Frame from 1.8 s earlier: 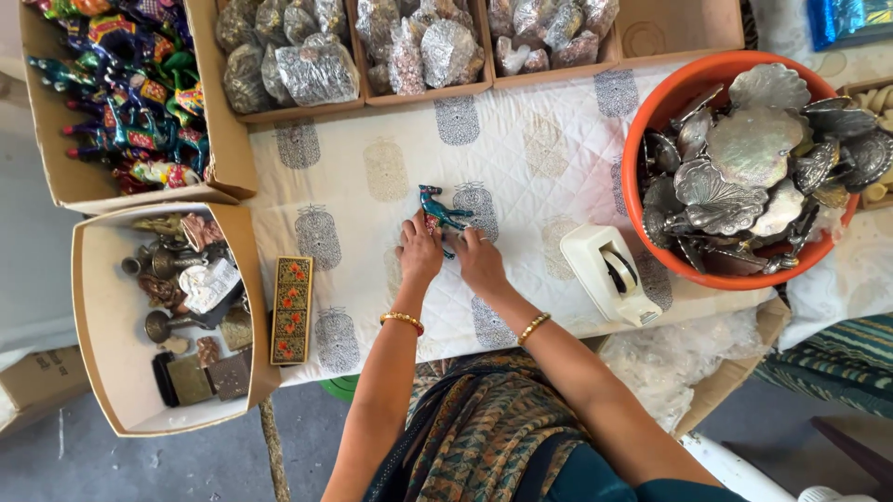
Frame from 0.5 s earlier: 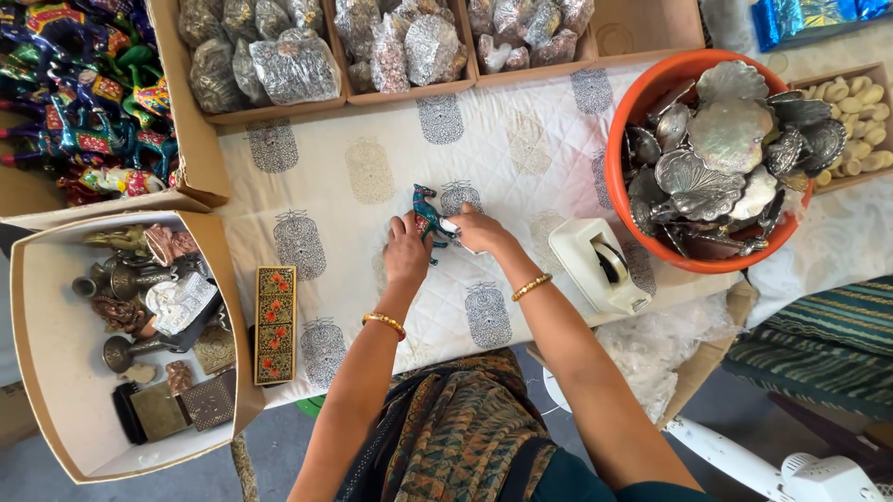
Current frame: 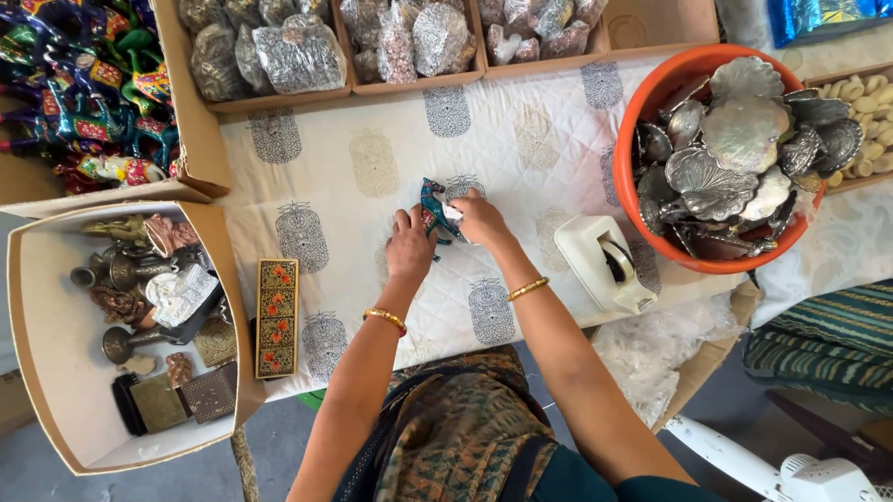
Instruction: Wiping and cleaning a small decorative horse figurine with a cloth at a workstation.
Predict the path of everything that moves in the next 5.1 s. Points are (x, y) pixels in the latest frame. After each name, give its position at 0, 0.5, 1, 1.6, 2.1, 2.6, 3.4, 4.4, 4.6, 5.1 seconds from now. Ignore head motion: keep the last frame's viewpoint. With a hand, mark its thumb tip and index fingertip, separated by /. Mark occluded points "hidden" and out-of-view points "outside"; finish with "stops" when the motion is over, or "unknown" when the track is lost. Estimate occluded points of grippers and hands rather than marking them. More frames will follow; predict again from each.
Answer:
teal painted horse figurine: (434, 215) (438, 214) (435, 214) (437, 213) (437, 211) (427, 230) stops
small white cloth: (455, 212) (462, 202) (443, 200) (448, 203) (460, 217) (437, 226) (410, 209) (417, 199) (422, 196) (432, 207)
left hand: (436, 234)/(417, 206) (438, 234)/(419, 206) (437, 235)/(418, 205) (435, 236)/(420, 205) (434, 235)/(433, 194) (415, 219)/(430, 209) (433, 249)/(427, 201) (432, 252)/(423, 198) stops
right hand: (465, 219)/(451, 206) (475, 207)/(465, 193) (455, 205)/(444, 196) (458, 206)/(451, 195) (460, 204)/(456, 197) (447, 230)/(432, 219) (420, 223)/(411, 208) (427, 203)/(416, 193) (430, 203)/(423, 186) (441, 224)/(434, 201)

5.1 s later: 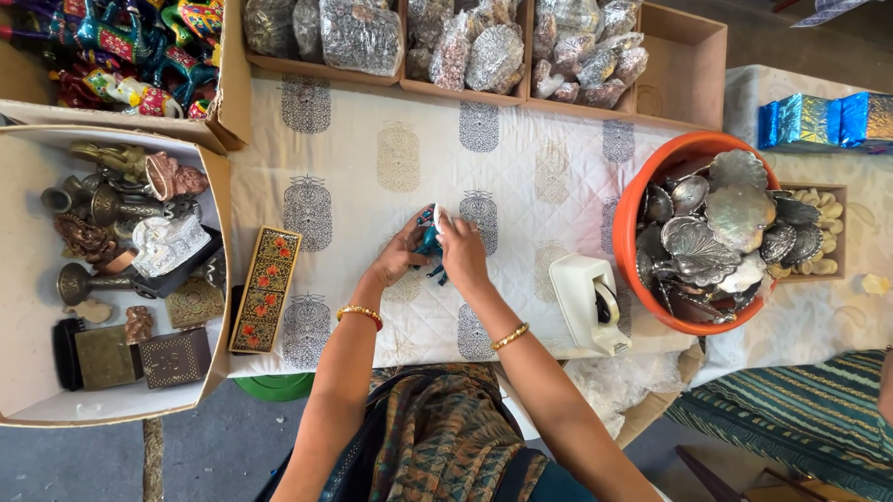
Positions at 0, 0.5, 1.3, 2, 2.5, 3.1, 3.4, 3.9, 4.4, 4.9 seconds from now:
small white cloth: (438, 218) (431, 208) (424, 236) (420, 229) (442, 215) (454, 250) (482, 241) (438, 228) (455, 243) (458, 237)
left hand: (427, 266)/(430, 208) (426, 264)/(430, 210) (425, 268)/(428, 212) (429, 262)/(433, 227) (429, 265)/(434, 210) (434, 263)/(433, 210) (440, 247)/(434, 211) (433, 244)/(425, 213) (436, 244)/(427, 215) (434, 235)/(418, 214)
right hand: (443, 236)/(442, 212) (451, 224)/(435, 204) (444, 251)/(422, 243) (436, 251)/(415, 238) (451, 226)/(444, 207) (465, 271)/(452, 257) (482, 251)/(488, 227) (441, 243)/(442, 222) (459, 266)/(459, 242) (460, 254)/(463, 228)

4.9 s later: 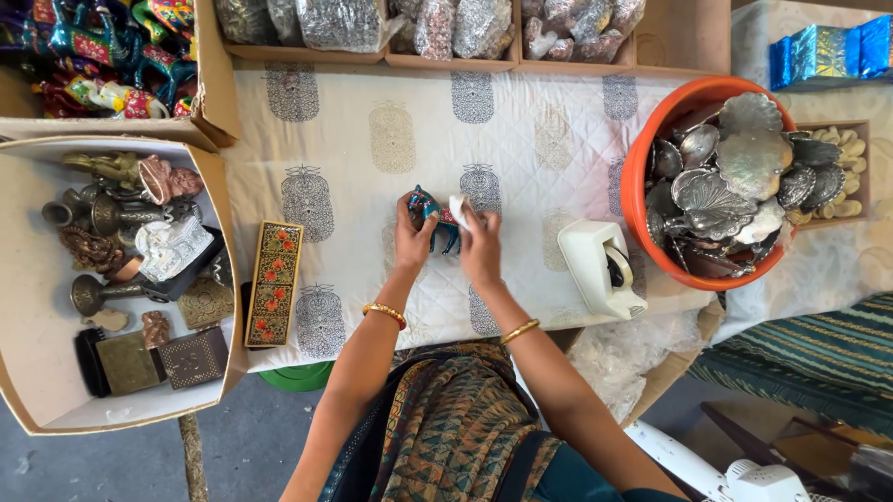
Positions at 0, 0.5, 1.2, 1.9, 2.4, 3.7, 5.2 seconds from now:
small white cloth: (459, 212) (469, 239) (468, 219) (468, 259) (475, 247) (457, 255) (459, 222)
right hand: (463, 229)/(464, 203) (470, 262)/(464, 248) (463, 236)/(469, 218) (477, 275)/(469, 259) (465, 224)/(467, 221) (455, 260)/(458, 250) (463, 239)/(463, 224)

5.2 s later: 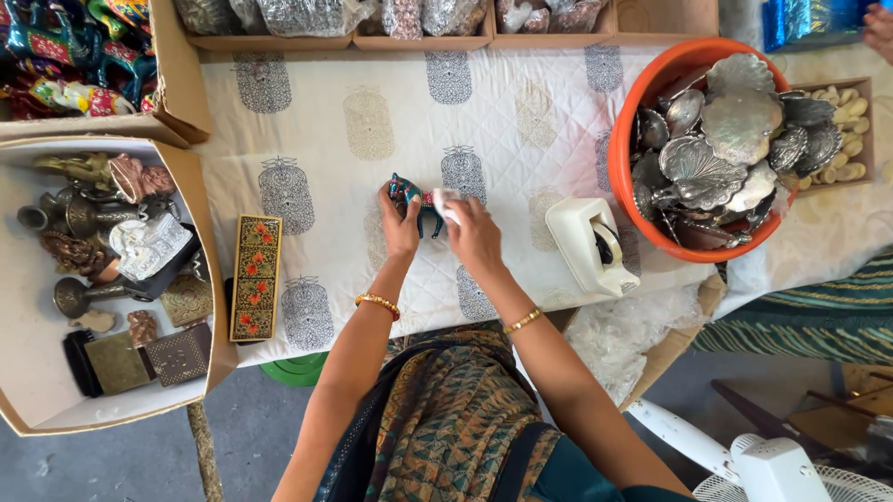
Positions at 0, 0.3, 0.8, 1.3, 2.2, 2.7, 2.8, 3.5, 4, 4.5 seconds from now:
small white cloth: (445, 204) (436, 219) (446, 231) (426, 199) (434, 192) (429, 215) (427, 216) (425, 217) (427, 208) (426, 219)
left hand: (415, 196)/(396, 181) (416, 195)/(398, 181) (418, 192)/(401, 181) (408, 188)/(414, 176) (410, 186)/(413, 178) (399, 185)/(399, 184) stops
right hand: (450, 221)/(449, 205) (436, 241)/(433, 229) (447, 246)/(449, 227) (429, 225)/(420, 228) (456, 196)/(437, 196) (425, 221)/(422, 212) (423, 226)/(423, 215) (422, 224)/(419, 213) (427, 211)/(422, 200) (424, 228)/(418, 221)

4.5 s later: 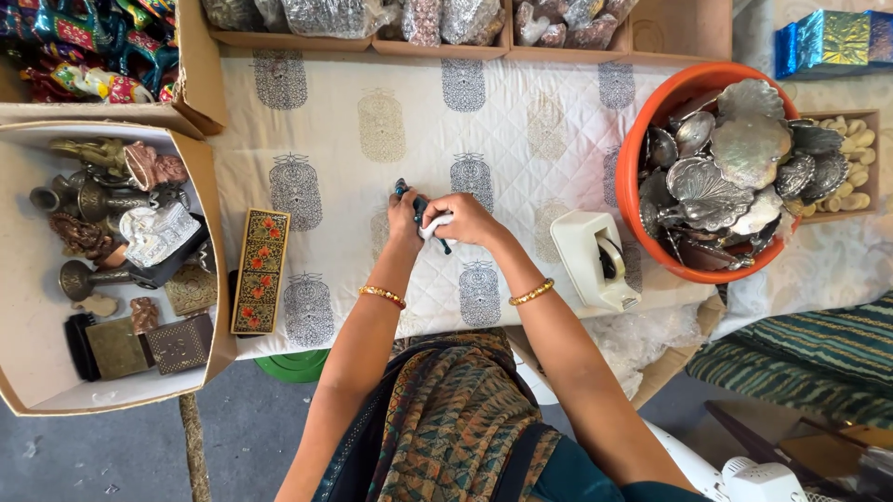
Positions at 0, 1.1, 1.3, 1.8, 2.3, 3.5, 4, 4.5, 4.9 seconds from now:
small white cloth: (435, 224) (467, 229) (459, 238) (454, 243) (452, 240) (450, 244) (465, 227) (438, 221) (437, 221)
left hand: (413, 189)/(412, 189) (411, 190)/(408, 193) (410, 190)/(406, 194) (409, 190)/(405, 193) (410, 190)/(405, 192) (411, 190)/(407, 192) (403, 188)/(400, 196) (402, 193)/(399, 201) (403, 199)/(399, 204)
right hand: (433, 233)/(427, 226) (469, 224)/(470, 221) (453, 238)/(451, 231) (456, 247)/(443, 234) (464, 244)/(444, 236) (464, 243)/(440, 234) (477, 234)/(475, 221) (436, 225)/(441, 213) (441, 235)/(440, 226)

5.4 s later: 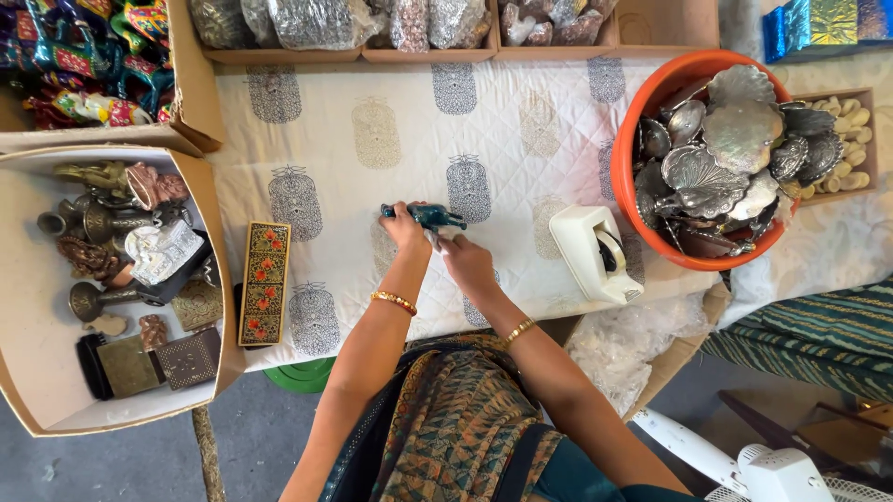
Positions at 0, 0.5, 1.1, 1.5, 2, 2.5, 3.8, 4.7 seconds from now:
small white cloth: (438, 240) (462, 205) (458, 215) (464, 240) (456, 237) (455, 233) (426, 182) (425, 197)
left hand: (399, 202)/(396, 206) (399, 202)/(395, 205) (398, 202)/(394, 208) (396, 202)/(393, 208) (396, 201)/(392, 207) (393, 196)/(393, 205) (416, 194)/(418, 184) (440, 221)/(419, 186)
right hand: (447, 249)/(440, 242) (468, 203)/(462, 191) (465, 227)/(463, 212) (462, 224)/(463, 216) (460, 225)/(462, 217) (451, 217)/(458, 216) (431, 180)/(423, 171) (432, 202)/(417, 184)

